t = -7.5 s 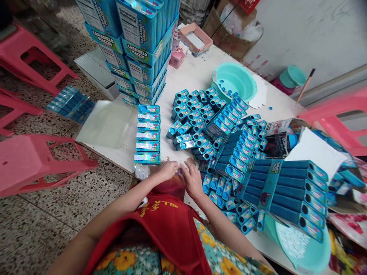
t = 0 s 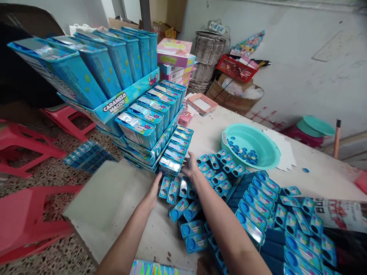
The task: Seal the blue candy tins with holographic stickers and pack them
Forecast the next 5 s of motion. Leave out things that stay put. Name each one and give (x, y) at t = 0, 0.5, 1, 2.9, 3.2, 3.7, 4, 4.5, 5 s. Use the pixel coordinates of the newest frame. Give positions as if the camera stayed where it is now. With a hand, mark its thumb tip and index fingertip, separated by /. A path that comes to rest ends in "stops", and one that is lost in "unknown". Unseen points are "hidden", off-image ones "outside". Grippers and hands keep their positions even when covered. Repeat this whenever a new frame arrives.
tray of blue candy tins: (256, 200) (256, 200) (256, 200) (213, 210) stops
right hand: (189, 149)/(181, 151) (191, 138)/(181, 140) (190, 155)/(193, 150) outside/(240, 257) outside outside outside outside outside

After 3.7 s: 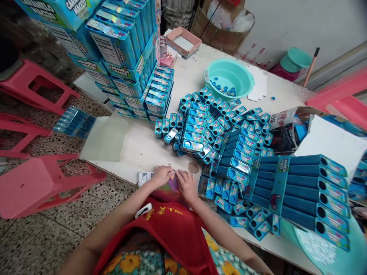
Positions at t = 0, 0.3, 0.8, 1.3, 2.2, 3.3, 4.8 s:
holographic sticker: hidden hidden (176, 177) (188, 156) (192, 143) stops
left hand: (173, 172)/(172, 177) (173, 172)/(173, 176) (173, 171)/(172, 175) (187, 159)/(188, 159) (181, 139)/(181, 139) (170, 172)/(169, 176) (168, 157)/(166, 157)
right hand: (178, 180)/(175, 172) (177, 179)/(176, 172) (179, 182)/(179, 183) (194, 160)/(193, 162) (197, 142)/(203, 140) (175, 178)/(174, 177) (201, 154)/(207, 149)

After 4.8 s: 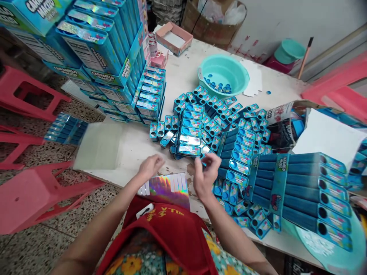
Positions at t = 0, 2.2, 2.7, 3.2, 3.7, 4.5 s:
left hand: (165, 162)/(163, 161) (180, 126)/(181, 123) (173, 143)/(182, 134) (159, 180)/(160, 183) (159, 179)/(160, 183) (169, 170)/(171, 173)

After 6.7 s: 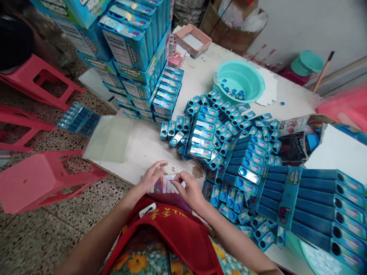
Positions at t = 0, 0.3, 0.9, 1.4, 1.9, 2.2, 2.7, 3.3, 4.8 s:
holographic sticker: (171, 182) (196, 134) (205, 117) (206, 118) (206, 118) (206, 118) (206, 118) (206, 118) hidden
holographic sticker: hidden hidden hidden hidden hidden hidden hidden (160, 181) (194, 140)
left hand: (166, 170)/(169, 167) (194, 135)/(194, 135) (203, 113)/(198, 115) (175, 146)/(173, 147) (157, 176)/(158, 178) (157, 179)/(156, 181) (156, 176)/(157, 181) (157, 176)/(157, 180) (192, 143)/(190, 136)
right hand: (174, 181)/(174, 184) (204, 135)/(204, 137) unknown

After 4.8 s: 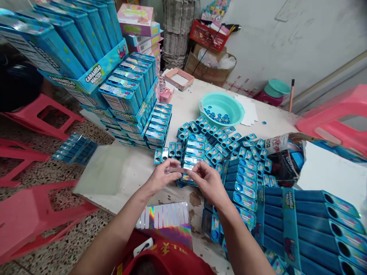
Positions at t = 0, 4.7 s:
tray of blue candy tins: (193, 157) (149, 113)
right hand: (189, 170)/(193, 175) (177, 94)/(175, 97)

